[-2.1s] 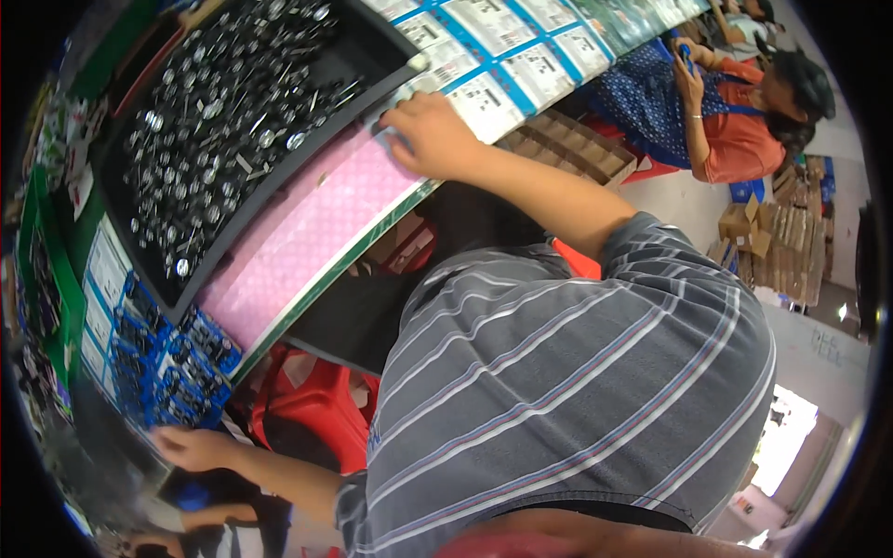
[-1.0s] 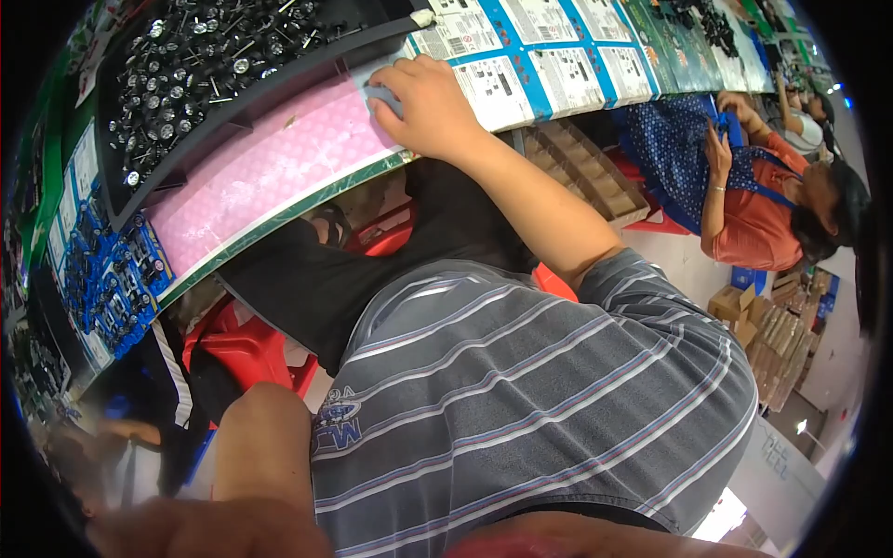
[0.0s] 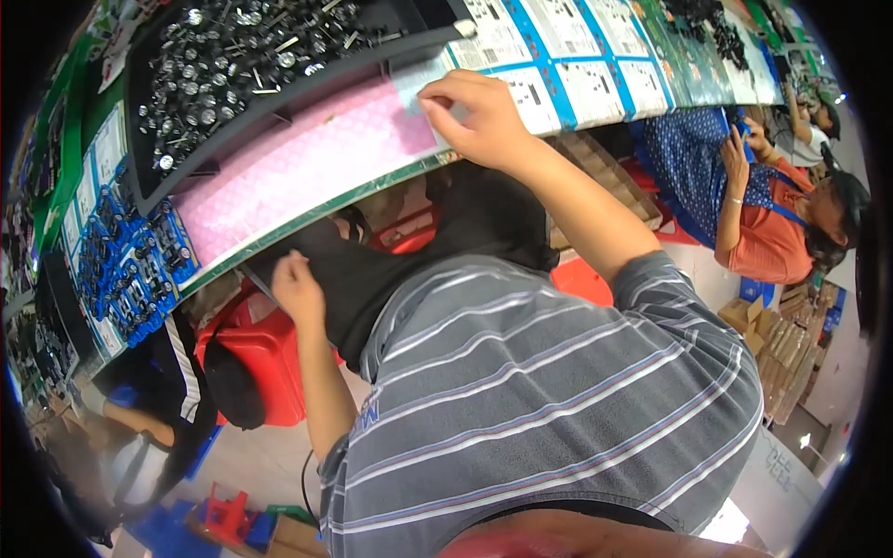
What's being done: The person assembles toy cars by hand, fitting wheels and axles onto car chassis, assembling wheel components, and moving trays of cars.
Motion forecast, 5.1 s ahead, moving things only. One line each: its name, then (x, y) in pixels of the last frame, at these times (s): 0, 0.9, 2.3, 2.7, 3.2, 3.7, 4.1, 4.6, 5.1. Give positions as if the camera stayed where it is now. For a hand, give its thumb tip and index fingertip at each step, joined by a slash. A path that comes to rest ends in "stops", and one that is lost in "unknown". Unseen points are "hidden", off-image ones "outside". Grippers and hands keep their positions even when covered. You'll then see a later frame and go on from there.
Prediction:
blue toy car: hidden (643, 73) (643, 73) (643, 73) (643, 76) (472, 132) (407, 129) (424, 129) (409, 160)
axle with two black wheels: hidden hidden (669, 93) (670, 90) (608, 104) (507, 135) (441, 125) hidden hidden
axle with two black wheels: hidden hidden (545, 55) (545, 55) hidden hidden hidden (465, 71) (379, 166)
left hand: (299, 250)/(305, 261) (328, 241)/(325, 251) (486, 209)/(486, 205) (547, 106)/(552, 81) (541, 95)/(541, 77) (481, 135)/(477, 111) (410, 128)/(423, 116) (445, 142)/(449, 130) (434, 181)/(439, 176)
right hand: (434, 99)/(431, 91) (412, 3)/outside (657, 79)/(661, 72) (662, 85)/(662, 77) (628, 69)/(655, 64) (529, 151)/(535, 82) outside (458, 108)/(467, 54) (400, 187)/(384, 123)

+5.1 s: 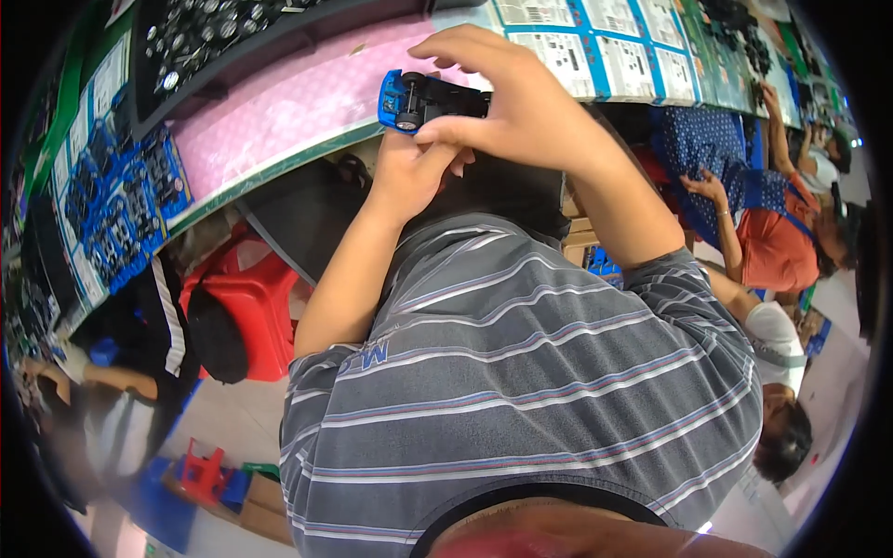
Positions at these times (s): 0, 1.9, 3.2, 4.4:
left hand: (463, 129)/(467, 125) (81, 277)/(78, 278) (294, 193)/(288, 193) (297, 184)/(293, 184)
right hand: (433, 126)/(424, 54) (470, 32)/(471, 25) (451, 25)/(454, 24) (452, 25)/(455, 26)

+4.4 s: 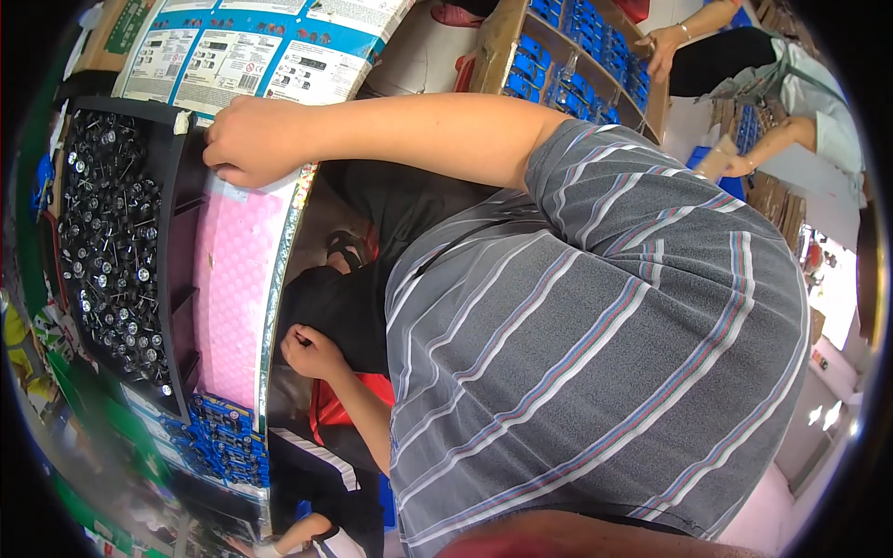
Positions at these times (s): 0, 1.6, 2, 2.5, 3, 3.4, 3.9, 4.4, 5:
left hand: (299, 325)/(298, 326) (301, 326)/(300, 327) (300, 325)/(299, 327) (304, 327)/(302, 327) (340, 260)/(330, 256) (390, 225)/(390, 220) (379, 238)/(379, 233) (384, 223)/(382, 223) (396, 242)/(395, 240)

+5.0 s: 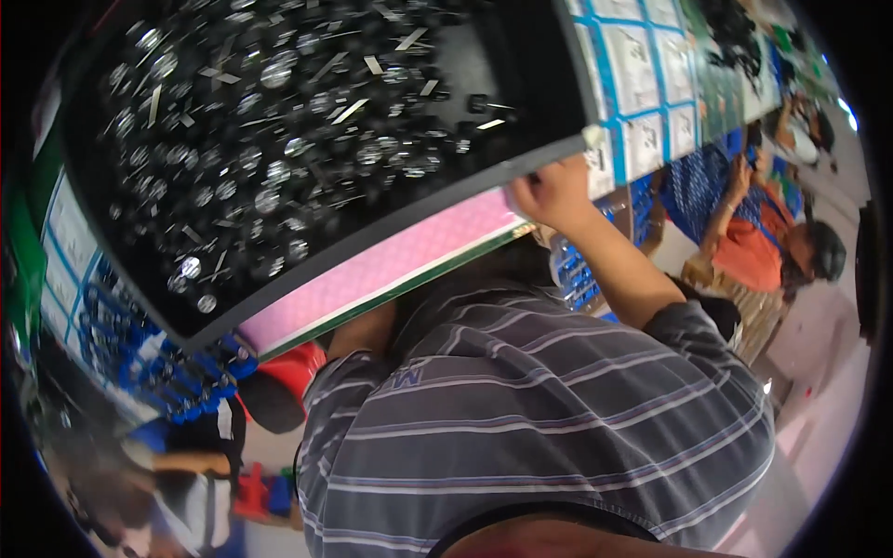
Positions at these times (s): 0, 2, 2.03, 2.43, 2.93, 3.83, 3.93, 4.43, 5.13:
blue toy car: hidden hidden hidden hidden (694, 73) (422, 291) (414, 297) (392, 292) (394, 292)
left hand: (396, 228)/(391, 224) (402, 235)/(396, 229) (402, 236)/(397, 229) (388, 235)/(383, 229) (404, 231)/(400, 224) (432, 297)/(421, 260) (422, 303)/(412, 267) (393, 300)/(394, 263) (393, 296)/(400, 272)
right hand: (519, 167)/(518, 163) (495, 125)/(498, 116) (497, 128)/(501, 119) (576, 146)/(577, 135) (688, 87)/(715, 72) (441, 25)/outside (429, 15)/outside (503, 64)/(513, 49) (446, 312)/(447, 286)

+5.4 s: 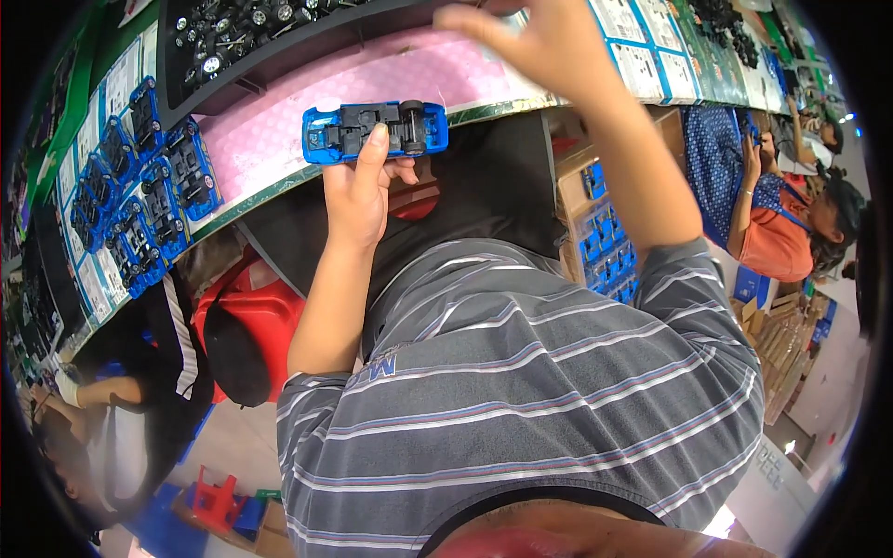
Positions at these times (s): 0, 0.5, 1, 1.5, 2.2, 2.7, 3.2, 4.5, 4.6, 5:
blue toy car: (375, 131) (379, 132) (389, 130) (337, 199) (114, 283) hidden hidden hidden hidden hidden
axle with two black wheels: (413, 128) (415, 130) (396, 168) (378, 210) hidden hidden hidden hidden hidden hidden
axle with two black wheels: hidden outside (368, 128) (303, 191) hidden hidden hidden hidden hidden hidden
left hand: (374, 130)/(386, 117) (386, 124)/(399, 116) (420, 145)/(420, 130) (337, 203)/(321, 167) (105, 281)/(109, 277) (95, 300)/(92, 302) (230, 175)/(222, 171) (296, 136)/(294, 127) stops
right hand: (450, 17)/outside outside (376, 155)/(369, 93) (468, 50)/(468, 36) (478, 43)/(482, 38) (474, 62)/(474, 48) (575, 67)/(577, 64) (575, 70)/(578, 67) (575, 70)/(579, 67) (598, 187)/(614, 169)

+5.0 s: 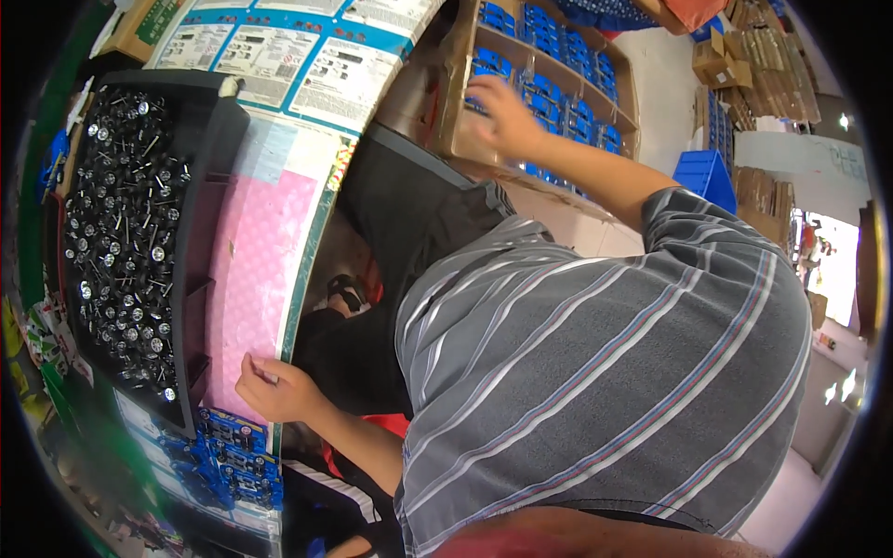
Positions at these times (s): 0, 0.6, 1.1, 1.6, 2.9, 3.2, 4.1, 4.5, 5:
cardboard tray of blue cars: (537, 98) (526, 109) (525, 124) (486, 119) (486, 118) (486, 115) (484, 109) (481, 99) (495, 112)
left hand: (254, 360)/(247, 353) (457, 126)/(429, 114) (406, 120)/(394, 119) (335, 103)/(324, 94) (371, 97)/(348, 79) (397, 111)/(382, 89) (559, 207)/(548, 208) (554, 194)/(546, 199) (566, 214)/(551, 209)
right hand: (480, 117)/(474, 91) (609, 174)/(614, 187) (615, 203)/(618, 207) (573, 209)/(578, 216) (574, 171)/(571, 163) (598, 170)/(581, 177) (541, 125)/(518, 120) (539, 115)/(515, 110) (580, 136)/(558, 127)

